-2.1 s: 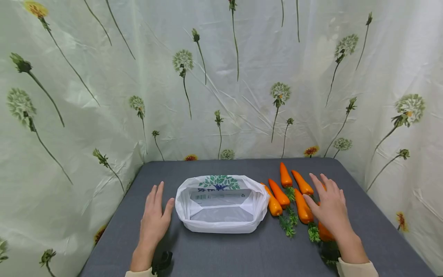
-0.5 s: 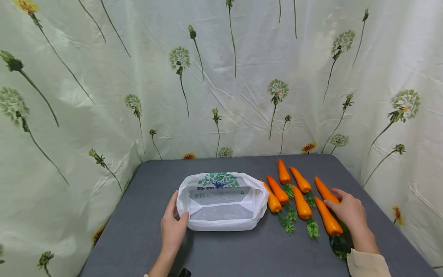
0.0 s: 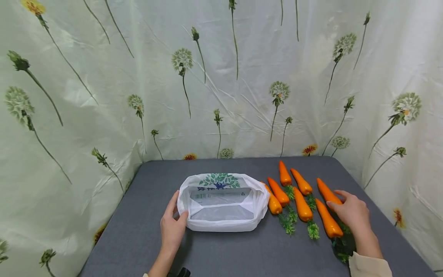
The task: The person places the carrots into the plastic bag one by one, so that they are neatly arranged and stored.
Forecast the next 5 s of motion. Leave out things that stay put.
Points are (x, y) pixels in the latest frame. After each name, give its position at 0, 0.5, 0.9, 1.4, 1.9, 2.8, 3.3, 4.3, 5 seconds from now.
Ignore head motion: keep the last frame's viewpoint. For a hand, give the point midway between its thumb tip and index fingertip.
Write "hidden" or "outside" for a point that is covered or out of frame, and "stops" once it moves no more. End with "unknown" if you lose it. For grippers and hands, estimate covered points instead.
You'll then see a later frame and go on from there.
orange carrot with green top: (328, 193) (330, 185) (324, 180) (305, 173) (286, 171) (250, 174) (230, 177) (218, 208) (215, 217)
right hand: (332, 197) (333, 191) (326, 186) (307, 178) (288, 175) (252, 180) (231, 183) (222, 210) (222, 218)

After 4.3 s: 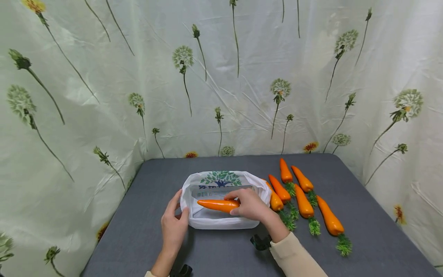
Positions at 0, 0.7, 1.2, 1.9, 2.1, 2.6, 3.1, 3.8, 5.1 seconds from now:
orange carrot with green top: (220, 205) (217, 215) stops
right hand: (224, 207) (224, 215) (223, 216) (226, 199) (230, 195) (248, 187) (270, 185) (301, 192) (324, 215)

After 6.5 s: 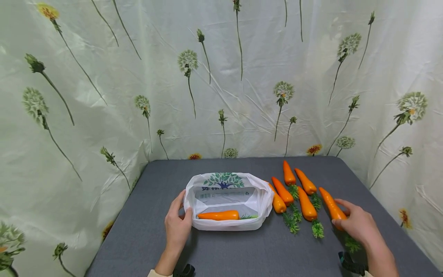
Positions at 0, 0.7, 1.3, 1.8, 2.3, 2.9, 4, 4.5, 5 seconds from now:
orange carrot with green top: (334, 209) (328, 198) (315, 188) (294, 181) (276, 176) (252, 176) (220, 196) (220, 200) (220, 203)
right hand: (334, 212) (329, 202) (315, 192) (294, 185) (278, 180) (254, 182) (226, 199) (224, 203) (223, 206)

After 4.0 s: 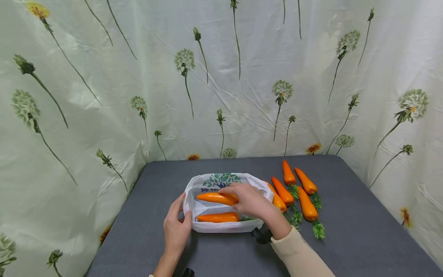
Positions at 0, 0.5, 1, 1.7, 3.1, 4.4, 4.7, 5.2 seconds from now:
orange carrot with green top: (219, 199) (219, 202) (219, 205) stops
right hand: (225, 201) (224, 205) (222, 208) (223, 208) (232, 190) (298, 176) (302, 177) (304, 182)

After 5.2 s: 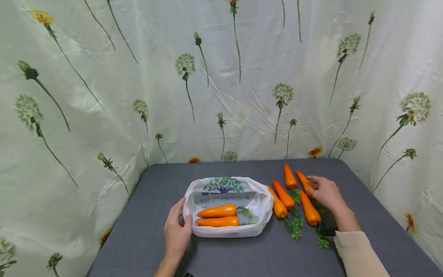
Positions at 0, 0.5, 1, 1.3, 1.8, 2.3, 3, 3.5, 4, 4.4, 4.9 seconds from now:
orange carrot with green top: (306, 184) (307, 184) (307, 184) (308, 184) (310, 180) (310, 175) (299, 172) (289, 172) (272, 171) (259, 171) (242, 180)
right hand: (305, 185) (308, 188) (309, 189) (310, 188) (313, 185) (312, 181) (302, 178) (293, 178) (278, 178) (264, 179) (249, 186)

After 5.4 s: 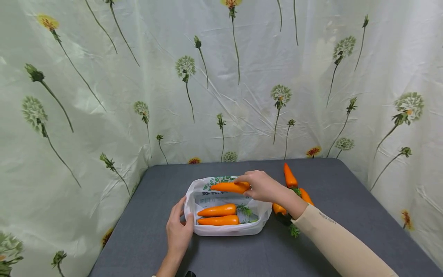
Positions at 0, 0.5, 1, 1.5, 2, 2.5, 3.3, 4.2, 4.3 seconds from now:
orange carrot with green top: (230, 187) (220, 192) (215, 199) (216, 201) stops
right hand: (237, 191) (227, 193) (220, 198) (221, 200) (221, 200) (220, 194) (248, 176) (279, 175) (282, 174)

